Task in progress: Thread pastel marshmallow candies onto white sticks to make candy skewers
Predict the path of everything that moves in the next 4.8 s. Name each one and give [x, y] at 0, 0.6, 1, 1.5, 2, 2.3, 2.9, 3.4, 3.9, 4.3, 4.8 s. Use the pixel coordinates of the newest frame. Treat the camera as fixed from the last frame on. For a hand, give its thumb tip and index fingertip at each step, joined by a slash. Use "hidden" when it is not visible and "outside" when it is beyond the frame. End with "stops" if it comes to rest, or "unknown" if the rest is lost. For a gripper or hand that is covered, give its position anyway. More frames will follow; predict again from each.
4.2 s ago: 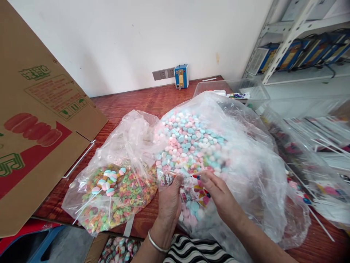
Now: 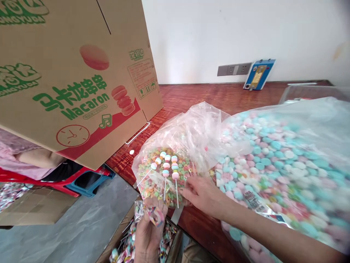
pastel marshmallow skewer: [175, 169] [176, 168] [261, 191] [341, 234] [346, 255] [323, 245] [313, 236] [320, 232] [328, 230] [317, 224] [334, 221]
clear printed candy wrapper: [150, 212] [152, 194] [196, 178] [240, 186] [266, 195] [278, 192] [282, 194] [286, 195] [296, 194] [288, 186] [296, 179]
left hand: [152, 211]/[149, 211] [151, 198]/[149, 200] [198, 178]/[195, 180] [247, 184]/[239, 184] [275, 193]/[268, 189] [289, 184]/[283, 182] [297, 186]/[292, 187] [297, 191]/[291, 182] [302, 190]/[309, 187] [298, 189]/[304, 193] [303, 189]/[325, 198]
right hand: [182, 186]/[187, 193] [182, 185]/[181, 195] [312, 227]/[291, 210] outside outside outside outside outside outside outside outside

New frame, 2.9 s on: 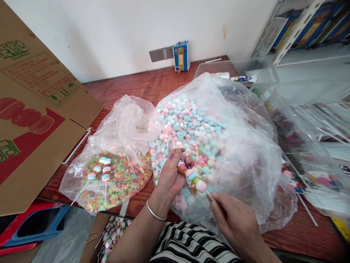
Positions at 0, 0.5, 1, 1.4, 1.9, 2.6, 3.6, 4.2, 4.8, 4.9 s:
pastel marshmallow skewer: [192, 178] [193, 173] [196, 169] [195, 168] [198, 163] [199, 165] [200, 164] [201, 163] [205, 157] [203, 157]
clear printed candy wrapper: [176, 159] [178, 158] [181, 155] [181, 150] [179, 144] [185, 151] [185, 148] [186, 148] [185, 143] [188, 140]
left hand: [181, 149]/[183, 150] [182, 152]/[183, 146] [183, 150]/[189, 147] [186, 150]/[190, 151] [184, 150]/[193, 151] [181, 141]/[185, 137] [182, 139]/[193, 142] [183, 141]/[192, 142] [185, 143]/[197, 147] [188, 144]/[200, 148]
right hand: [211, 200]/[210, 204] [210, 194]/[208, 200] [210, 187]/[209, 198] [208, 192]/[205, 192] [214, 184]/[208, 192] [213, 188]/[207, 189] [212, 184]/[208, 196] [215, 187]/[212, 187] [216, 178]/[212, 189] [211, 180]/[207, 187]

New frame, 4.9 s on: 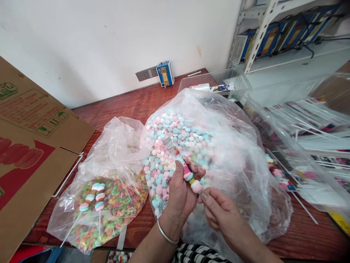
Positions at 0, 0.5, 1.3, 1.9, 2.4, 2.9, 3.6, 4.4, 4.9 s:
pastel marshmallow skewer: [188, 174] [188, 175] [190, 172] [192, 173] [194, 168] [188, 168] [189, 167] stops
clear printed candy wrapper: [177, 156] [176, 165] [180, 160] [184, 163] [188, 160] [183, 161] [185, 161] [185, 158] [187, 159]
left hand: [177, 159]/[188, 161] [170, 159]/[191, 157] [176, 152]/[185, 156] [178, 153]/[187, 158] [185, 156]/[194, 157] [181, 150]/[185, 151] [184, 152]/[189, 152] [188, 152]/[190, 150] [188, 152]/[193, 147]
right hand: [204, 193]/[202, 202] [209, 189]/[206, 200] [208, 190]/[203, 204] [208, 195]/[204, 188] [208, 183]/[204, 197] [208, 196]/[202, 187] [205, 193]/[200, 188] [206, 193]/[202, 191] [211, 186]/[207, 200]

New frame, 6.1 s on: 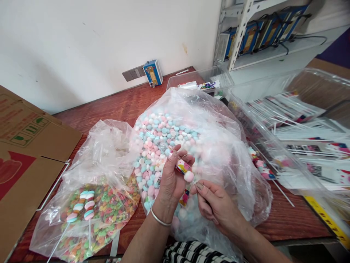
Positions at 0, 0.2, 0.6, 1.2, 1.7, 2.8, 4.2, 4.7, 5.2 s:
pastel marshmallow skewer: [180, 165] [181, 167] [178, 166] [182, 163] [182, 163] [180, 163] [176, 159] [173, 162] [181, 167]
clear printed candy wrapper: [176, 159] [176, 161] [175, 161] [179, 160] [180, 160] [180, 163] [176, 159] [173, 162] [181, 167]
left hand: [177, 152]/[180, 148] [177, 151]/[180, 148] [181, 155]/[184, 154] [187, 155]/[189, 153] [183, 156]/[188, 155] [180, 151]/[183, 151] [196, 171]/[202, 171] [197, 176]/[201, 177] [190, 180]/[195, 178]
right hand: [197, 183]/[192, 192] [198, 189]/[195, 186] [199, 179]/[198, 189] [199, 185]/[198, 193] [198, 184]/[198, 197] [194, 181]/[197, 194] [199, 182]/[195, 185] [194, 171]/[194, 178] [190, 184]/[195, 195]

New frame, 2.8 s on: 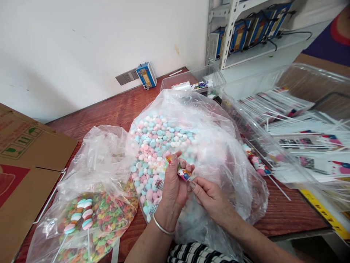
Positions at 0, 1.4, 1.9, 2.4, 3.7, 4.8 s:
pastel marshmallow skewer: [176, 165] [172, 161] [168, 165] [176, 169] [210, 176] [223, 249]
clear printed candy wrapper: [176, 165] [172, 161] [168, 165] [176, 169] [210, 176] [225, 251]
gold twist tie: hidden hidden hidden hidden [276, 202] [229, 202]
left hand: [175, 153]/[179, 152] [192, 172]/[198, 171] [193, 177]/[197, 178] [186, 182]/[191, 180] [211, 190]/[207, 195] [195, 225]/[208, 241]
right hand: [191, 183]/[194, 195] [196, 183]/[192, 186] [190, 172]/[190, 179] [186, 186]/[192, 197] [299, 209]/[292, 211] [242, 204]/[237, 204]

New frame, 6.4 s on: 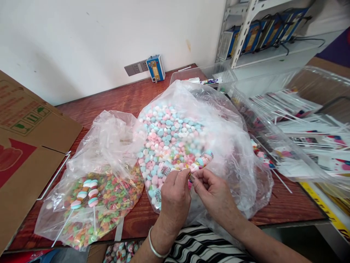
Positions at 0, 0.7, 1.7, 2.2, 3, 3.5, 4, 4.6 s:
pastel marshmallow skewer: [199, 164] [192, 153] [157, 188] [134, 212] hidden hidden hidden hidden
clear printed candy wrapper: [199, 164] [192, 153] [157, 188] [134, 212] hidden hidden hidden hidden
clear printed candy wrapper: [172, 172] [172, 172] [172, 172] [172, 172] [171, 175] [170, 165] [177, 169] [171, 166]
gold twist tie: [191, 175] [193, 167] hidden hidden hidden hidden hidden hidden
left hand: [185, 177]/[189, 171] [193, 168]/[192, 168] [165, 204]/[210, 206] [149, 215]/[149, 201] [198, 231]/[205, 223] [174, 163]/[175, 161] [174, 164]/[175, 170] [161, 163]/[163, 167]
right hand: [192, 177]/[191, 182] [197, 171]/[193, 171] [203, 180]/[204, 188] [171, 198]/[172, 200] [181, 170]/[180, 173] [189, 163]/[189, 157] [189, 165]/[194, 177] [199, 165]/[192, 164]

